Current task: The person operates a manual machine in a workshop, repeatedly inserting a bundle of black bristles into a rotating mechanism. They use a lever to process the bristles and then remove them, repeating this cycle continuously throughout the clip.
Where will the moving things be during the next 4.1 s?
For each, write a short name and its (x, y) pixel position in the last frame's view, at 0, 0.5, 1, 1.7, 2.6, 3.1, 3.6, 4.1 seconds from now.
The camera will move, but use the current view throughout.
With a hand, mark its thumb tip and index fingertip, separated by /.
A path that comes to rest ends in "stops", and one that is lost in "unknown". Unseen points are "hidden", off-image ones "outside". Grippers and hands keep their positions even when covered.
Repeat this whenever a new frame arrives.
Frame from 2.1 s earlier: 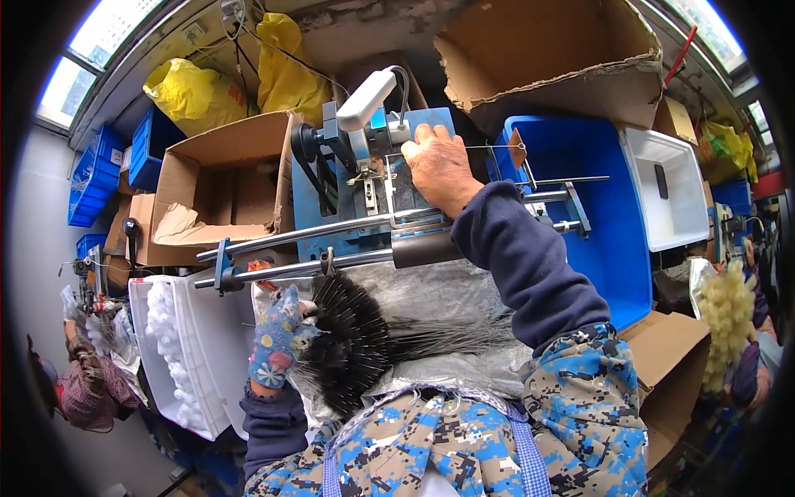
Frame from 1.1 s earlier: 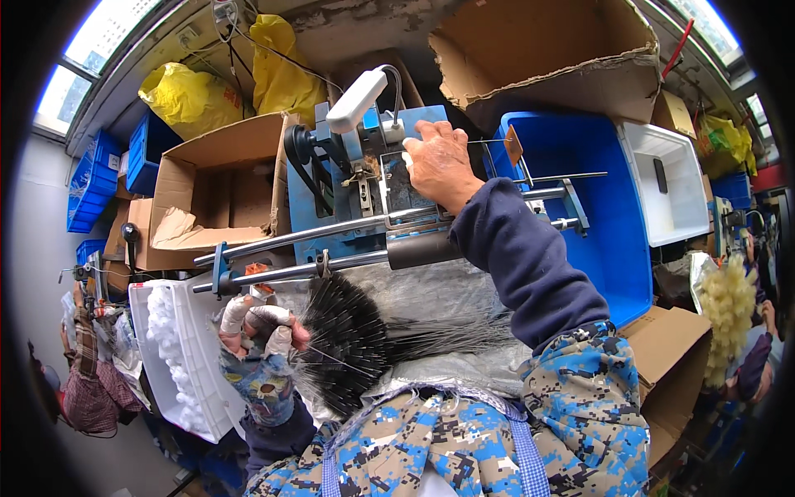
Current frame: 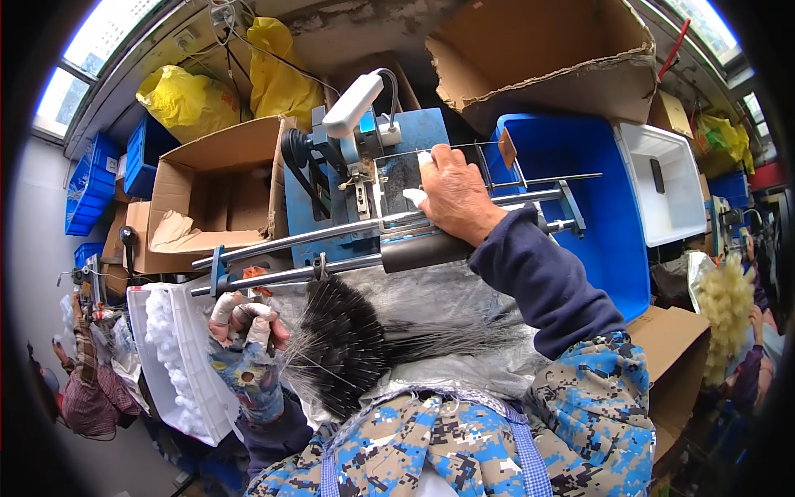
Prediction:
thin wire-stem brush: (317, 360) (284, 364) hidden hidden (441, 148) (438, 151) stops
left hand: (261, 317)/(235, 286) (201, 329)/(188, 307) (301, 324)/(295, 305) (307, 320)/(308, 304) (291, 311)/(261, 273) (301, 311)/(272, 271) (305, 312)/(281, 273) (308, 307)/(283, 267)
right hand: (423, 194)/(428, 166) (469, 252)/(454, 239) (410, 286)/(385, 276) (400, 305)/(399, 291) (404, 161)/(402, 159) (400, 167)/(397, 162) (402, 167)/(403, 150) (406, 196)/(420, 157)

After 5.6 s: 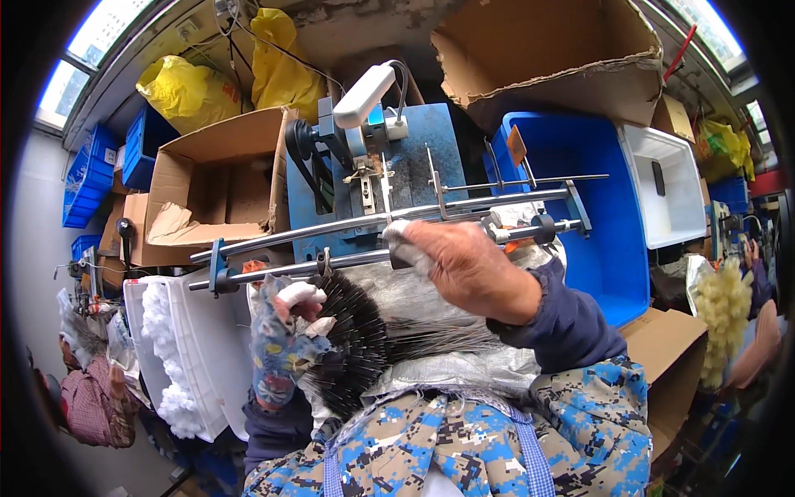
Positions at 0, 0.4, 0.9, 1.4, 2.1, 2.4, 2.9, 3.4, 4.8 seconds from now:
sliding carriage with black grip: (435, 236) (435, 236) (435, 236) (436, 248) (416, 251) (434, 248) stops
thin wire-stem brush: hidden (446, 146) (447, 143) (445, 143) (427, 145) (445, 145) hidden hidden hidden
thin wire-stem brush: hidden hidden (326, 360) (353, 364) (335, 364) (354, 355) (363, 340) (450, 144) (447, 143)
left hand: (327, 320)/(312, 297) (321, 324)/(322, 306) (263, 351)/(222, 318) (292, 325)/(261, 288) (277, 321)/(248, 289) (295, 310)/(267, 275) (318, 312)/(297, 297) (320, 322)/(319, 296) (285, 324)/(239, 290)
right hand: (403, 253)/(390, 243) (405, 160)/(403, 154) (402, 159)/(398, 154) (419, 191)/(433, 153) (403, 195)/(415, 157) (459, 153)/(458, 139) (373, 344)/(366, 317) (414, 156)/(412, 154) (409, 159)/(414, 147)

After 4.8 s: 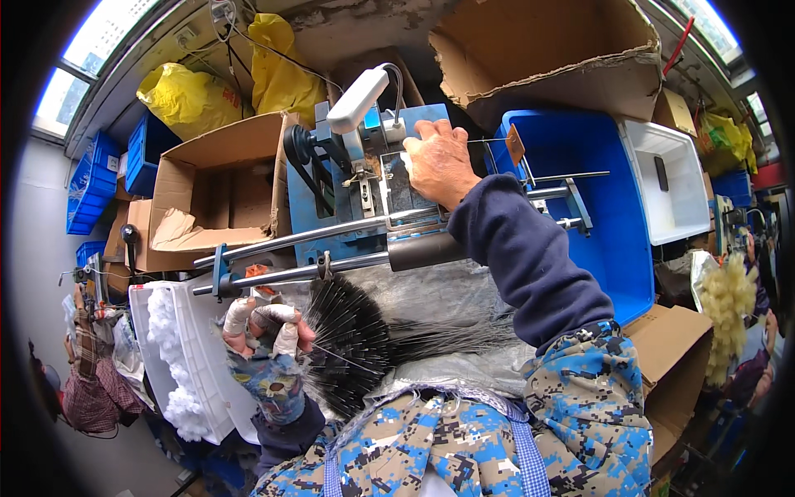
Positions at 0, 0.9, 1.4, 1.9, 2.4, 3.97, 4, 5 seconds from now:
sliding carriage with black grip: (427, 252) (372, 260) (435, 249) (435, 249) (435, 249) (425, 251) (419, 253) (432, 251)
thin wire-stem brush: (447, 144) (397, 153) (445, 144) hidden hidden hidden hidden hidden
thin wire-stem brush: (344, 359) (350, 361) (356, 353) (361, 329) (448, 145) (435, 147) (430, 147) hidden
thin wire-stem brush: hidden hidden hidden hidden hidden (349, 362) (349, 362) (308, 357)
left hand: (287, 326)/(242, 293) (295, 323)/(253, 291) (290, 312)/(249, 281) (338, 330)/(307, 310) (335, 329)/(331, 300) (285, 334)/(240, 295) (282, 330)/(237, 293) (238, 325)/(207, 300)
right hand: (409, 161)/(414, 149) (366, 202)/(382, 164) (460, 156)/(457, 149) (368, 339)/(353, 320) (410, 157)/(408, 155) (411, 195)/(426, 156) (403, 195)/(419, 155) (487, 232)/(478, 224)

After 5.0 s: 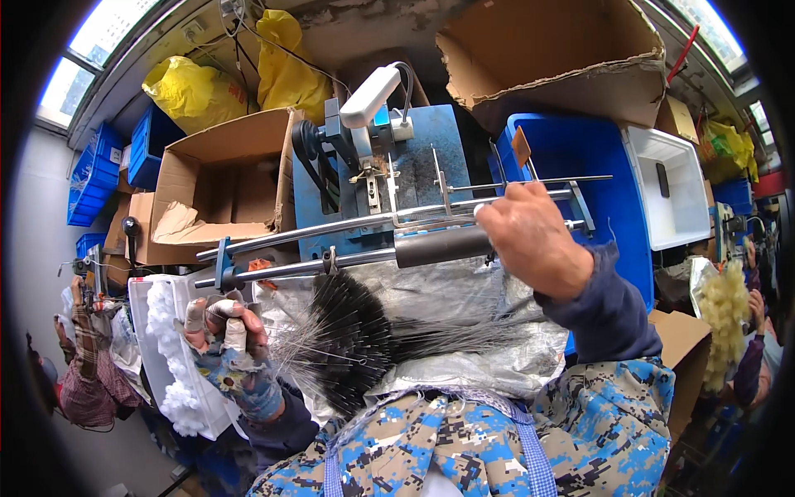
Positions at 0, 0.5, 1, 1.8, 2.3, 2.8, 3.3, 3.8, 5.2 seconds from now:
sliding carriage with black grip: (443, 246) (443, 246) (443, 246) (443, 246) (437, 247) hidden hidden hidden (421, 249)
thin wire-stem brush: (311, 353) (426, 189) (453, 147) (451, 143) (448, 145) (408, 150) (420, 149) hidden hidden
left hand: (241, 319)/(210, 294) (329, 319)/(322, 300) (332, 315)/(329, 300) (300, 313)/(265, 270) (311, 311)/(277, 268) (509, 149)/(519, 118) (522, 144)/(515, 144) (489, 142)/(484, 135) (296, 291)/(294, 278)
right hand: (490, 231)/(481, 223) (420, 198)/(413, 188) (414, 161)/(412, 155) (415, 159)/(413, 150) (422, 193)/(434, 155) (419, 208)/(412, 179) (439, 209)/(441, 184) (397, 215)/(404, 190) (427, 237)/(412, 221)

